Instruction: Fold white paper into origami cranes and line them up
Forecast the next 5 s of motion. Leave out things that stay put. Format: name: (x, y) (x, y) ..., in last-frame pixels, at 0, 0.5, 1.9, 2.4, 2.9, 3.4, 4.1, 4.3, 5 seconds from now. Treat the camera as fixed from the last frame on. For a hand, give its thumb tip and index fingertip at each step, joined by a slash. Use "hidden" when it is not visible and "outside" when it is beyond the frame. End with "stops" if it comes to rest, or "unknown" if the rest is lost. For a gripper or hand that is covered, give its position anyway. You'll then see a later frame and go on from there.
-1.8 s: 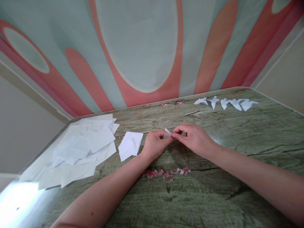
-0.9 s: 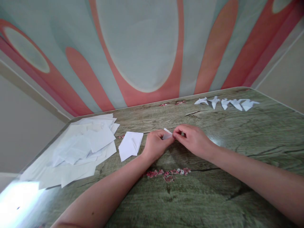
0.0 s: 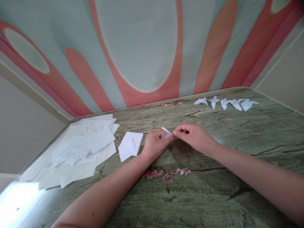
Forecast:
white origami crane: (167, 133) (168, 133) (166, 143) (165, 143) (165, 139) (171, 136) stops
left hand: (173, 136)/(173, 139) (172, 138)/(173, 142) (172, 135)/(173, 129) unknown
right hand: (176, 132)/(174, 136) (175, 135)/(176, 139) (175, 136)/(175, 138) (179, 133)/(176, 134) (172, 140)/(169, 142) (174, 136)/(172, 131) (173, 139)/(172, 137) stops

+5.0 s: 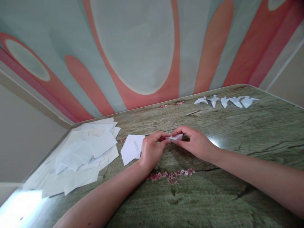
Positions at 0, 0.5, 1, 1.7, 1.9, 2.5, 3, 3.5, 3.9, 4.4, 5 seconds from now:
white origami crane: (176, 137) (175, 139) (174, 140) (175, 138) (175, 138) (174, 139) (175, 141) (171, 135) (172, 134) (175, 131) (172, 131)
left hand: (169, 140)/(171, 137) (170, 141)/(172, 137) (169, 141)/(172, 140) (170, 140)/(170, 137) (170, 140)/(170, 137) (168, 141)/(171, 139) (171, 142)/(172, 141) (173, 140)/(170, 134) (172, 139)/(173, 142) (173, 138)/(170, 142) (174, 138)/(175, 143)

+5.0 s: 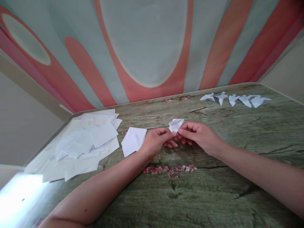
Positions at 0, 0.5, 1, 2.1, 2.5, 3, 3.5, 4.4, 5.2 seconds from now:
white origami crane: (176, 125) (177, 126) (179, 128) (176, 130) (173, 135) (170, 134) (171, 136) (176, 144) (177, 145)
left hand: (177, 133)/(177, 138) (178, 134)/(176, 139) (178, 135)/(177, 141) (181, 140)/(179, 139) (178, 138)/(176, 131) (174, 135)/(172, 130) (178, 136)/(175, 131) (177, 136)/(176, 136) (180, 138)/(176, 138)

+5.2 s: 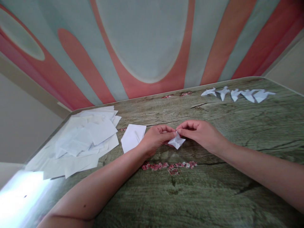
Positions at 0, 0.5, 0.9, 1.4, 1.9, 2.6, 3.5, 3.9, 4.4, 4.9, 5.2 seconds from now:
white origami crane: (177, 141) (176, 143) (175, 143) (175, 144) (176, 144) (191, 152) (180, 136) (180, 135) (178, 138) (177, 138) (174, 138)
left hand: (180, 134)/(176, 135) (179, 136)/(176, 137) (178, 136)/(175, 137) (177, 137)/(175, 138) (178, 136)/(176, 139) (182, 144)/(185, 144) (173, 138)/(171, 139) (174, 138)/(172, 138) (173, 139)/(171, 141) (172, 139)/(172, 142) (168, 134)/(169, 137)
right hand: (178, 131)/(177, 133) (178, 133)/(177, 134) (178, 133)/(177, 135) (178, 133)/(177, 136) (178, 132)/(178, 136) (181, 142)/(182, 144) (177, 141)/(177, 136) (178, 139)/(179, 137) (180, 141)/(179, 142) (180, 140)/(180, 143) (178, 140)/(175, 139)

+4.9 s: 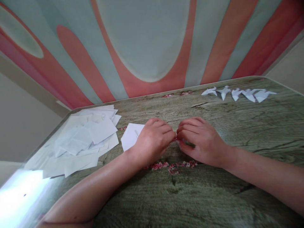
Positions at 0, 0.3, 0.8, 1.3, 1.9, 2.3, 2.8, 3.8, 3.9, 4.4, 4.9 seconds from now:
white origami crane: (177, 137) (174, 137) (176, 141) (175, 142) (176, 131) (176, 125) (176, 126) (173, 133) (174, 136) (175, 140) (180, 137)
left hand: (172, 138)/(172, 141) (168, 133)/(170, 136) (174, 138)/(175, 140) (176, 139)/(177, 140) (176, 134)/(177, 131) (172, 128)/(171, 127) (173, 128)/(172, 127) (173, 131)/(177, 118) (175, 136)/(179, 124) (176, 139)/(174, 137) (178, 134)/(176, 136)
right hand: (181, 140)/(180, 142) (179, 139)/(176, 138) (178, 138)/(178, 140) (178, 139)/(179, 141) (181, 132)/(180, 133) (183, 126)/(181, 121) (181, 128)/(179, 125) (180, 131)/(179, 133) (179, 133)/(178, 136) (178, 136)/(176, 134) (180, 133)/(178, 133)

